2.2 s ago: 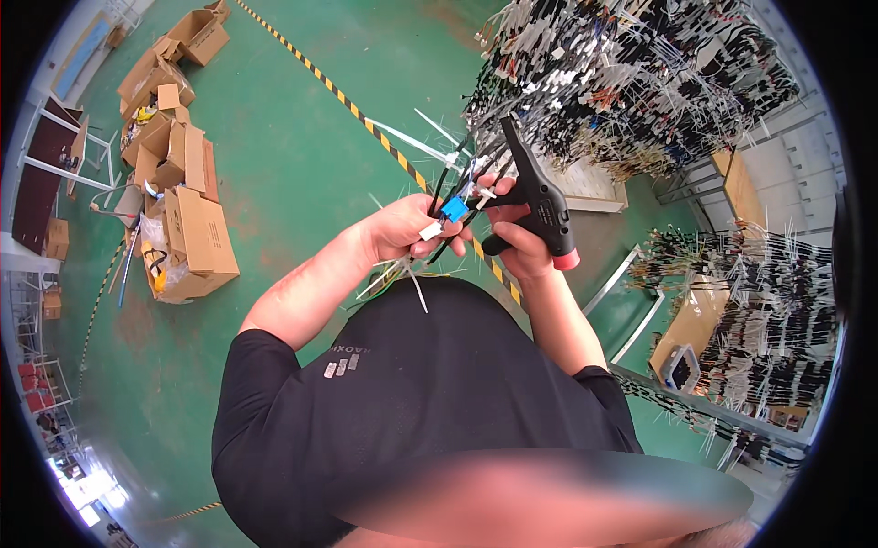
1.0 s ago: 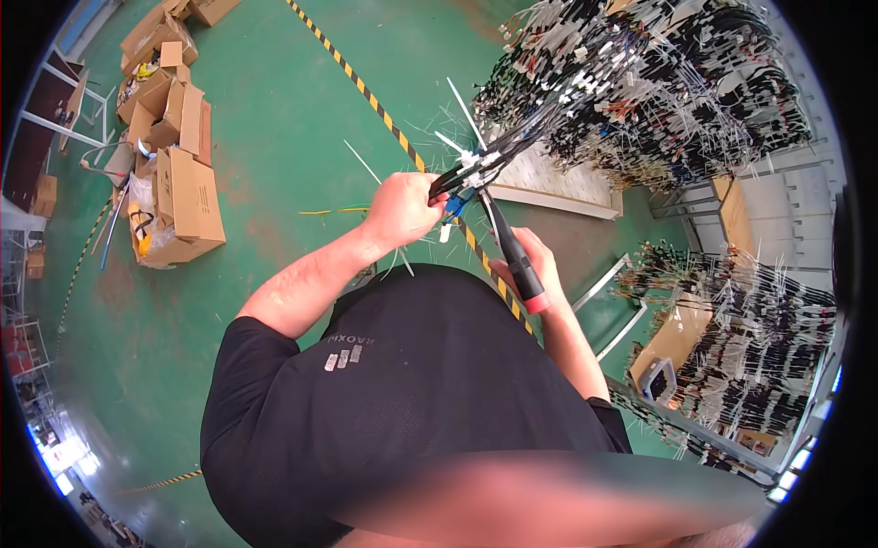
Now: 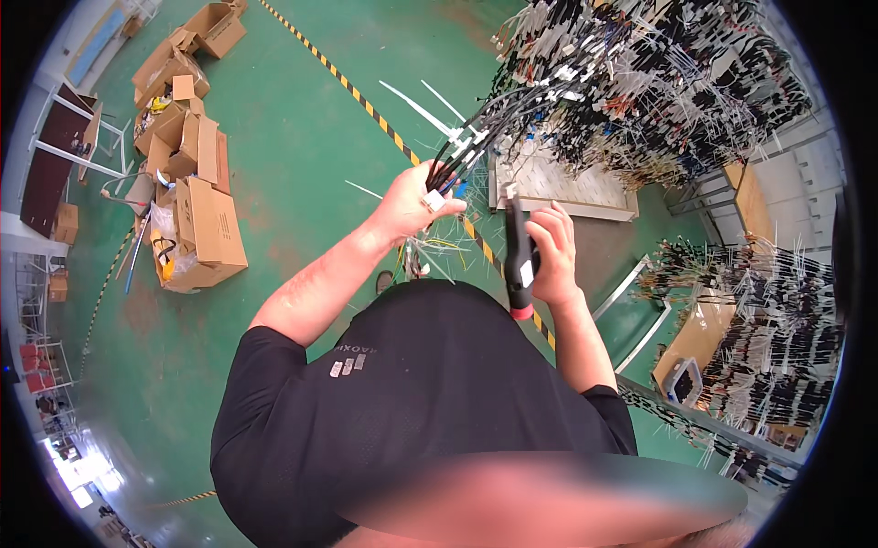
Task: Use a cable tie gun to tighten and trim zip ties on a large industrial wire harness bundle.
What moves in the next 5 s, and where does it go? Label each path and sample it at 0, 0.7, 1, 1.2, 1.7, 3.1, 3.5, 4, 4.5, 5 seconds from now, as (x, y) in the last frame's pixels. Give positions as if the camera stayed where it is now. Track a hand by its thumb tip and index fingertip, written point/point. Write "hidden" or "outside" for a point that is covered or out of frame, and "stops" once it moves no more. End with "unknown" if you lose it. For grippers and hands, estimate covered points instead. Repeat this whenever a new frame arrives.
black cable tie gun with red cap: (517, 256) (550, 255) (557, 239) (538, 245) (528, 249) (561, 212) (557, 216) (575, 215) (561, 202) (544, 206)
wire harness with white zip ties: (461, 148) (475, 168) (470, 178) (464, 173) (470, 177) stops
left hand: (468, 210)/(458, 184) (462, 196)/(458, 200) (434, 193)/(435, 187) (427, 188)/(432, 173) (434, 198)/(445, 172) (436, 199)/(446, 178) (432, 197)/(441, 180) (429, 196)/(438, 177) (433, 198)/(440, 180) (438, 204)/(447, 182)
right hand: (517, 248)/(524, 222) (537, 267)/(538, 234) (532, 265)/(527, 233) (514, 271)/(509, 242) (500, 273)/(498, 243) (549, 248)/(533, 214) (557, 240)/(543, 202) (557, 250)/(548, 205) (555, 246)/(532, 205) (547, 248)/(518, 207)

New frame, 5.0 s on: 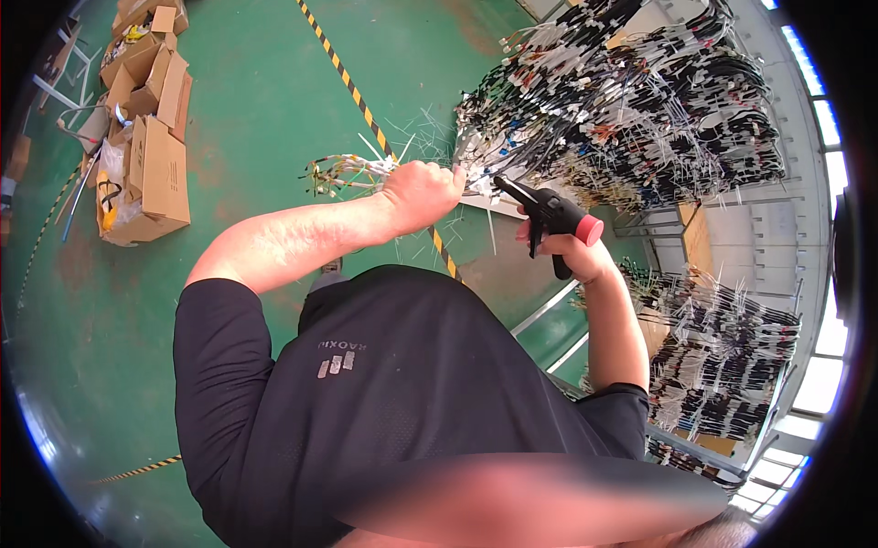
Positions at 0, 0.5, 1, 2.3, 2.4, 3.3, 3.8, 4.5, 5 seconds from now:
black cable tie gun with red cap: (550, 212) (536, 220) (522, 247) (575, 273) (574, 273) (590, 257) (547, 264) (519, 261) (524, 257)
wire harness with white zip ties: (476, 175) (475, 175) (478, 187) (508, 207) (504, 204) (488, 190) (488, 191) (483, 182) (484, 180)
left hand: (441, 189)/(453, 170) (440, 189)/(450, 173) (458, 196)/(456, 209) (503, 238)/(496, 239) (501, 235)/(494, 236) (472, 221)/(465, 220) (469, 211)/(464, 213) (466, 198)/(452, 199) (465, 200)/(453, 197)
right hand: (547, 251)/(524, 209) (516, 237)/(521, 233) (526, 253)/(537, 227) (548, 292)/(556, 255) (548, 292)/(556, 254) (569, 287)/(552, 247) (532, 292)/(521, 256) (498, 269)/(505, 243) (502, 266)/(513, 259)

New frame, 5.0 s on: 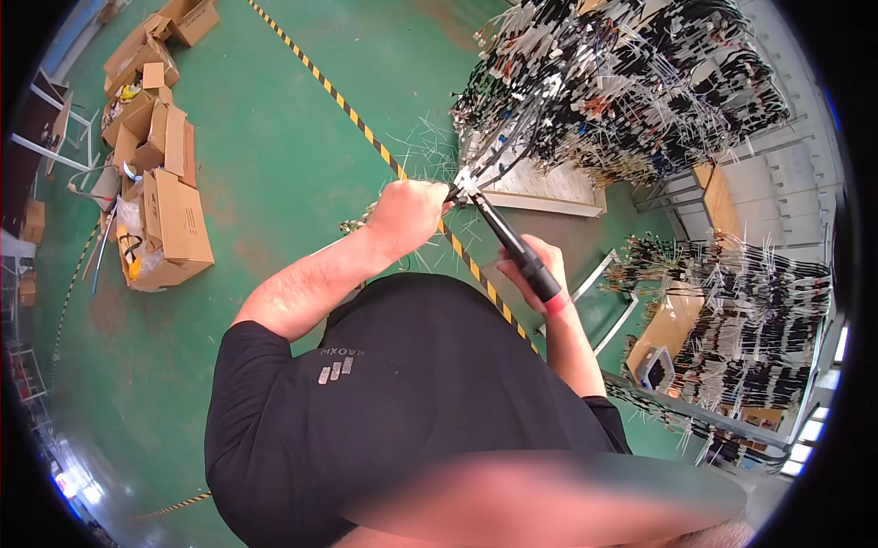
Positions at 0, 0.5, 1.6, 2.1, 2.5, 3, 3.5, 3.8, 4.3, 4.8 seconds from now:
black cable tie gun with red cap: (520, 252) (501, 244) (493, 135) (477, 212) (452, 263) (481, 292) (509, 311) (513, 313) (508, 311) (496, 318)
wire harness with white zip ties: (465, 181) (464, 165) (416, 160) (383, 161) (393, 187) (420, 211) (455, 250) (459, 252) (460, 254) (460, 244)
left hand: (450, 204)/(437, 203) (472, 208)/(455, 198) (388, 237)/(404, 192) (338, 198)/(352, 206) (352, 236)/(360, 232) (385, 261)/(381, 264) (432, 297)/(426, 309) (445, 306)/(439, 313) (441, 324)/(433, 321) (436, 296)/(431, 300)
right hand: (499, 264)/(509, 256) (514, 247)/(514, 221) (462, 178)/(450, 138) (461, 246)/(446, 211) (438, 294)/(424, 257) (470, 318)/(453, 282) (505, 327)/(484, 302) (510, 324)/(495, 304) (489, 328)/(493, 317) (507, 317)/(505, 298)

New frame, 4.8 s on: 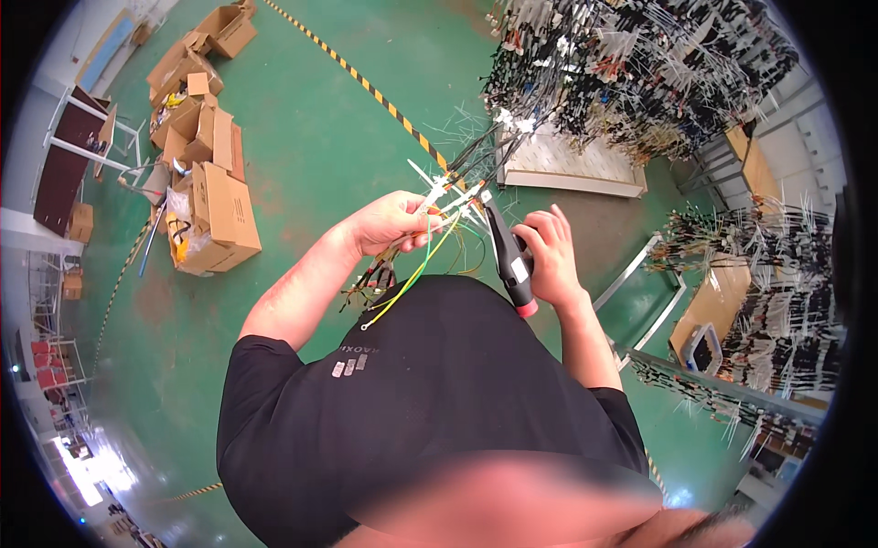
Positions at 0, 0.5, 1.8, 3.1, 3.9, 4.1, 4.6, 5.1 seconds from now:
black cable tie gun with red cap: (509, 255) (540, 245) (509, 262) (565, 259) (530, 268) (526, 263) (526, 272) (537, 228)
wire harness with white zip ties: (461, 171) (455, 163) (447, 173) (491, 191) (465, 181) stops
left hand: (441, 222)/(438, 229) (431, 204)/(430, 215) (431, 217)/(423, 227) (459, 225)/(480, 242) (454, 222)/(456, 227) (452, 218)/(454, 227) (447, 216)/(453, 225) (445, 215)/(441, 221)
right hand: (522, 256)/(516, 231) (533, 261)/(539, 235) (497, 271)/(513, 270) (540, 281)/(540, 242) (518, 288)/(511, 252) (511, 277)/(511, 243) (524, 278)/(529, 262) (531, 248)/(522, 220)

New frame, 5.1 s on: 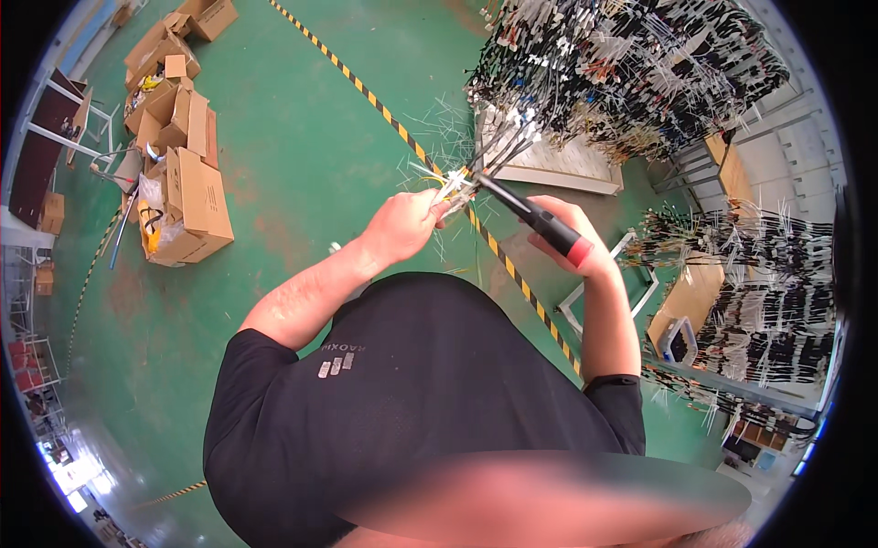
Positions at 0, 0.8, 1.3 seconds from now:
black cable tie gun with red cap: (538, 221) (514, 249) (517, 247)
left hand: (445, 204)/(439, 210) (441, 202)/(459, 221) (458, 219)/(465, 231)

